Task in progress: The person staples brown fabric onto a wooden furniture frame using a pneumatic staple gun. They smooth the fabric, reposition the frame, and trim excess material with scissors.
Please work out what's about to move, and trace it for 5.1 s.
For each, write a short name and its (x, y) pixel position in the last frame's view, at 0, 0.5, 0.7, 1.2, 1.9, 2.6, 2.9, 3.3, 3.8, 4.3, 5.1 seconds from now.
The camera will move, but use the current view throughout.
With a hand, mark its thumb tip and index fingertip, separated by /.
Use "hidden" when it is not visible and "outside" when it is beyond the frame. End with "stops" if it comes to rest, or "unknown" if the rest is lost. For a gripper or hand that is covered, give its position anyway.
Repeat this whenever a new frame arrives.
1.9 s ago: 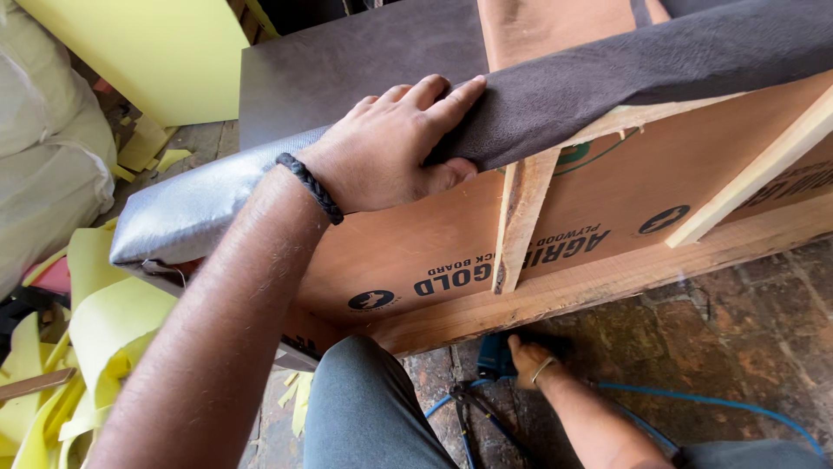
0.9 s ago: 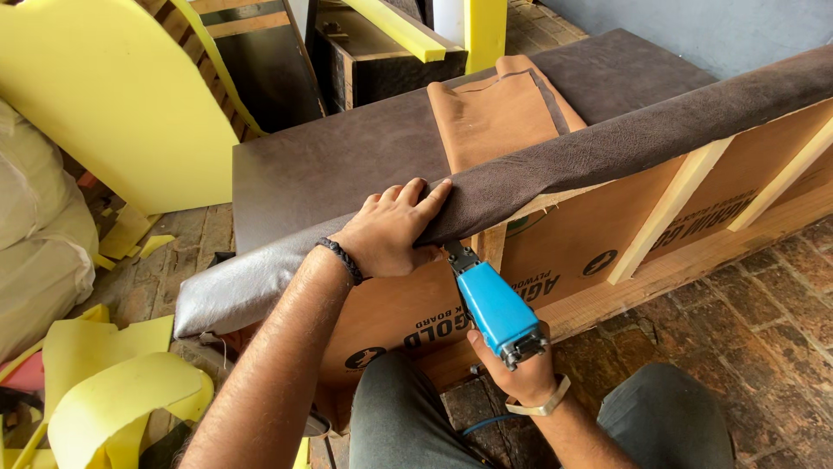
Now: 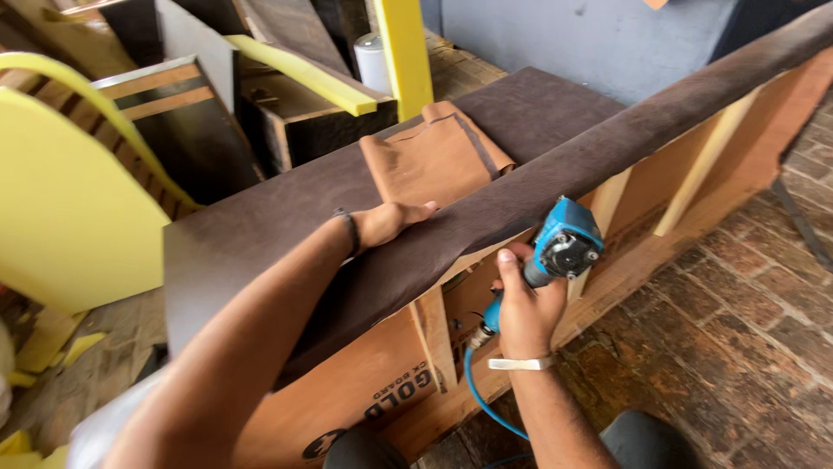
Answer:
blue pneumatic staple gun: (549, 255) (557, 229) (550, 206) (512, 227) (533, 241) (565, 263) (569, 256) (554, 263) (527, 279) (535, 280) (498, 284)
wooden furniture frame with brown upholstery: (501, 267) (489, 262) (476, 246) (457, 244) (484, 226) (499, 219) (496, 232) (483, 235) (501, 210) (494, 217) (482, 213)
left hand: (426, 204)/(432, 225) (442, 212)/(450, 206) (460, 250)/(454, 193) (447, 233)/(440, 224) (444, 201)/(457, 178) (464, 234)/(501, 178) (461, 236)/(501, 180) (456, 242)/(498, 178) (453, 262)/(494, 175) (409, 230)/(416, 188) (417, 265)/(444, 195)
right hand: (505, 252)/(513, 248) (508, 224)/(527, 225) (502, 215)/(509, 217) (468, 232)/(471, 233) (474, 239)/(498, 237) (534, 284)/(543, 276) (549, 281)/(555, 270) (536, 288)/(538, 273) (513, 305)/(516, 291) (509, 306)/(511, 291) (481, 314)/(484, 294)

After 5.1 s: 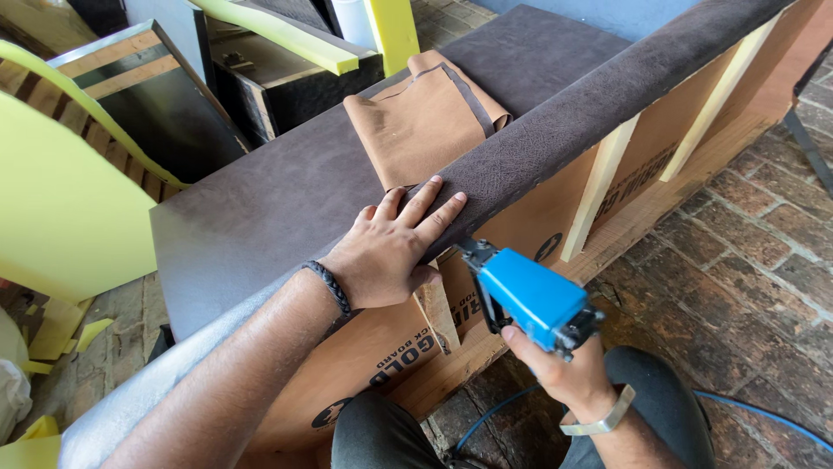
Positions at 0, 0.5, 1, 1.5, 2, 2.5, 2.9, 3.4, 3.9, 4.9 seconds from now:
blue pneumatic staple gun: (528, 298) (503, 305) (456, 316) (311, 423) (259, 439) outside outside outside (269, 455) (278, 409)
wooden furniture frame with brown upholstery: (508, 215) (511, 215) (493, 219) (431, 235) (373, 257) (404, 265) (392, 265) (362, 265) (383, 264) (388, 261)
left hand: (433, 278)/(462, 195) (417, 314)/(450, 184) (347, 347)/(358, 223) (188, 284)/(188, 289) (175, 266)/(181, 270) (173, 284)/(191, 288) (193, 275)/(213, 283) (202, 319)/(194, 270) (222, 347)/(188, 269) (185, 333)/(197, 268)
right hand: (509, 331)/(512, 307) (485, 336)/(493, 329) (443, 350)/(453, 348) (365, 427)/(319, 388) (296, 449)/(271, 438) (194, 381)/(160, 354) (173, 338)/(158, 341) (212, 361)/(203, 362) outside/(298, 421) (283, 422)/(278, 401)

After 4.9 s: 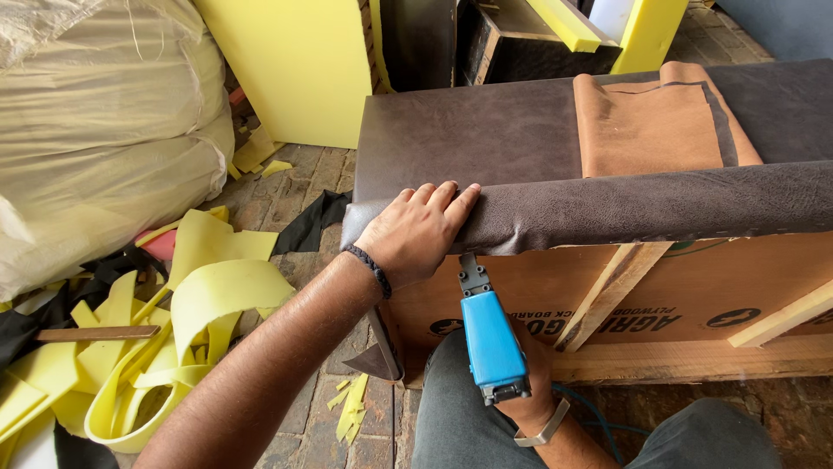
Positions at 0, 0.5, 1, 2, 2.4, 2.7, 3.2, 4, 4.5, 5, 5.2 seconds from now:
blue pneumatic staple gun: (492, 339) (468, 348) (417, 336) (455, 366) (437, 369) (446, 358) (460, 372) (460, 372) (460, 372) (460, 353) (510, 385)
wooden furniture frame with brown upholstery: (683, 261) (689, 265) (680, 270) (689, 265) (715, 271) (725, 263) (717, 279) (708, 250) (711, 245) (729, 253) (742, 248)
left hand: (436, 231)/(471, 179) (436, 194)/(470, 182) (446, 183)/(482, 170) (437, 179)/(469, 165) (439, 174)/(466, 155) (446, 192)/(465, 166) (497, 179)/(487, 194) (557, 222)/(587, 183) (556, 267)/(607, 210) (548, 257)/(609, 211) (543, 261)/(605, 209)
right hand: (477, 348)/(480, 328) (455, 355)/(464, 321) (412, 358)/(427, 314) (453, 376)/(467, 330) (452, 402)/(450, 357) (458, 393)/(455, 350) (539, 268)/(513, 282) (578, 268)/(562, 272) (557, 282)/(541, 291) (480, 396)/(483, 338) (514, 409)/(529, 367)

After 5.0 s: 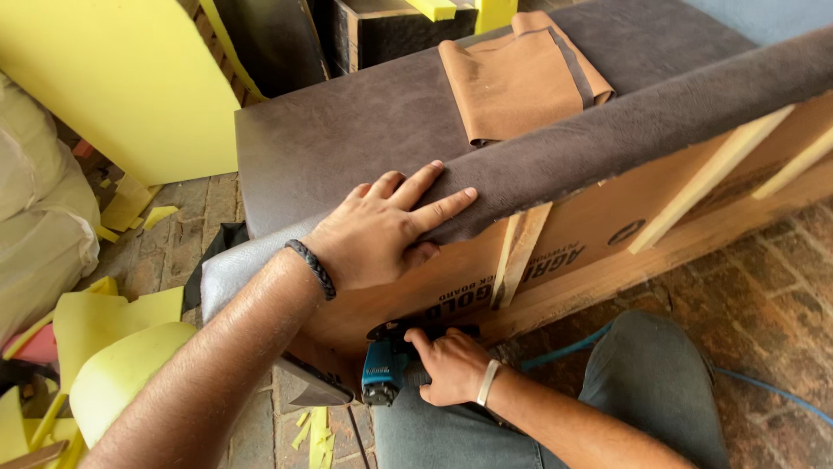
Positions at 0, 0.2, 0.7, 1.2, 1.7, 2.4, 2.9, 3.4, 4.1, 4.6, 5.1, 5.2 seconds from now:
blue pneumatic staple gun: (394, 362) (440, 383) (517, 313) (502, 317) (487, 331) (453, 346) (425, 343) (449, 346) (501, 377) (593, 329) (627, 274) (623, 271)
wooden furniture frame with brown upholstery: (579, 208) (588, 201) (592, 209) (590, 210) (586, 208) (569, 210) (558, 218) (561, 220) (584, 214) (608, 184) (596, 143) (575, 168)
left hand: (432, 253)/(472, 195) (428, 259)/(468, 193) (426, 267)/(470, 196) (417, 272)/(469, 194) (401, 284)/(465, 191) (388, 196)/(427, 178) (382, 196)/(424, 178) (382, 197)/(423, 176) (359, 200)/(352, 197) (323, 180)/(310, 198) (294, 163)/(286, 177) (292, 184)/(286, 197)
right hand: (423, 399)/(413, 340) (448, 406)/(452, 361) (486, 335)/(500, 352) (472, 339)/(483, 350) (458, 345)/(464, 341) (433, 375)/(443, 369) (422, 373)/(426, 373) (423, 376)/(438, 384) (497, 371)/(498, 336) (565, 367)/(559, 344) (616, 307)/(583, 269) (600, 296)/(572, 258)

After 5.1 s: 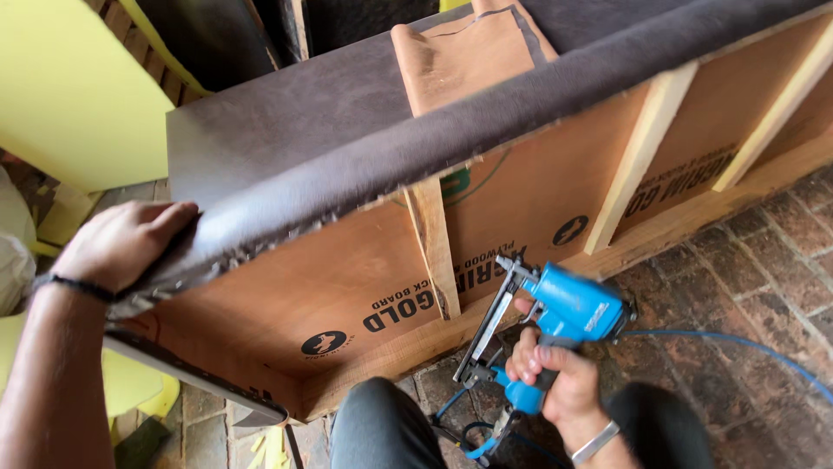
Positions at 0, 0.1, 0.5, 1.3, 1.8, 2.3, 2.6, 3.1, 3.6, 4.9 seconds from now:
blue pneumatic staple gun: (557, 319) (545, 296) (480, 8) (426, 23) (441, 29) outside (452, 240) (453, 377) (456, 408) (456, 408)
wooden furniture frame with brown upholstery: (527, 176) (508, 202) (513, 151) (522, 160) (522, 129) (499, 90) (461, 101) (461, 158) (449, 194) (460, 188)
long-handled metal pincers: (449, 430) (449, 430) (449, 430) (449, 430) (449, 430) (449, 430) (449, 430) (449, 430) (449, 430) (228, 345)
left hand: (194, 211)/(194, 223) (195, 234)/(194, 244) (128, 266)/(134, 272) (66, 292)/(121, 286) (66, 234)/(75, 265) (213, 135)/(209, 176) (198, 106)/(200, 147) (227, 113)/(226, 153) (230, 147)/(233, 181) (229, 135)/(233, 168)
right hand: (545, 357)/(518, 310) (526, 347)/(504, 300) (484, 156)/(451, 161) (441, 101)/(437, 116) (450, 109)/(447, 120) (446, 91)/(442, 103) (486, 314)/(479, 306) (470, 416)/(466, 392) (438, 450)/(431, 434) (240, 358)/(224, 336)

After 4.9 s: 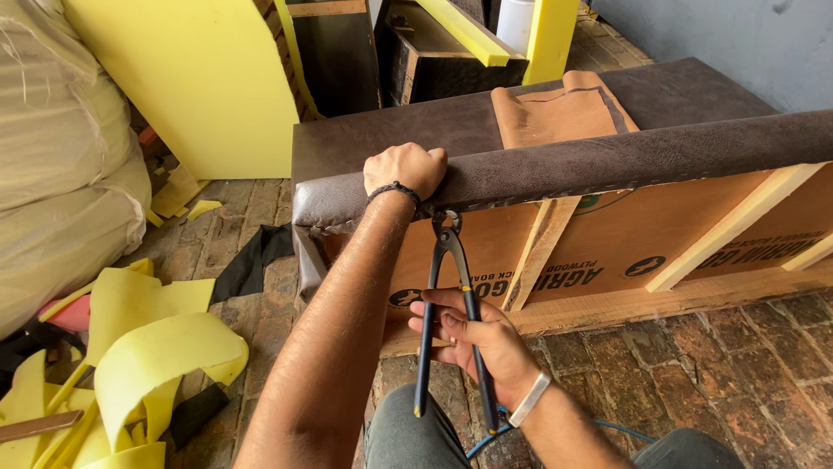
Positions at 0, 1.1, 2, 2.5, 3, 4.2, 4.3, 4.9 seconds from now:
blue pneumatic staple gun: (534, 409) (534, 409) (534, 409) (534, 409) (534, 409) (534, 409) (534, 409) (603, 429)
wooden furniture frame with brown upholstery: (605, 215) (617, 209) (647, 205) (665, 207) (704, 217) (638, 253) (633, 256) (632, 238)
long-handled metal pincers: (452, 300) (452, 297) (595, 355) (737, 382) (732, 402) (551, 446) (554, 448) hidden
left hand: (431, 153)/(416, 177) (432, 151)/(418, 174) (434, 156)/(409, 175) (544, 162)/(507, 161) (642, 187)/(631, 133) unknown
right hand: (445, 313)/(424, 298) (449, 278)/(429, 294) (574, 384)/(574, 379) (696, 403)/(678, 370) (674, 417)/(668, 398) (545, 468)/(542, 458) outside/(543, 463) outside

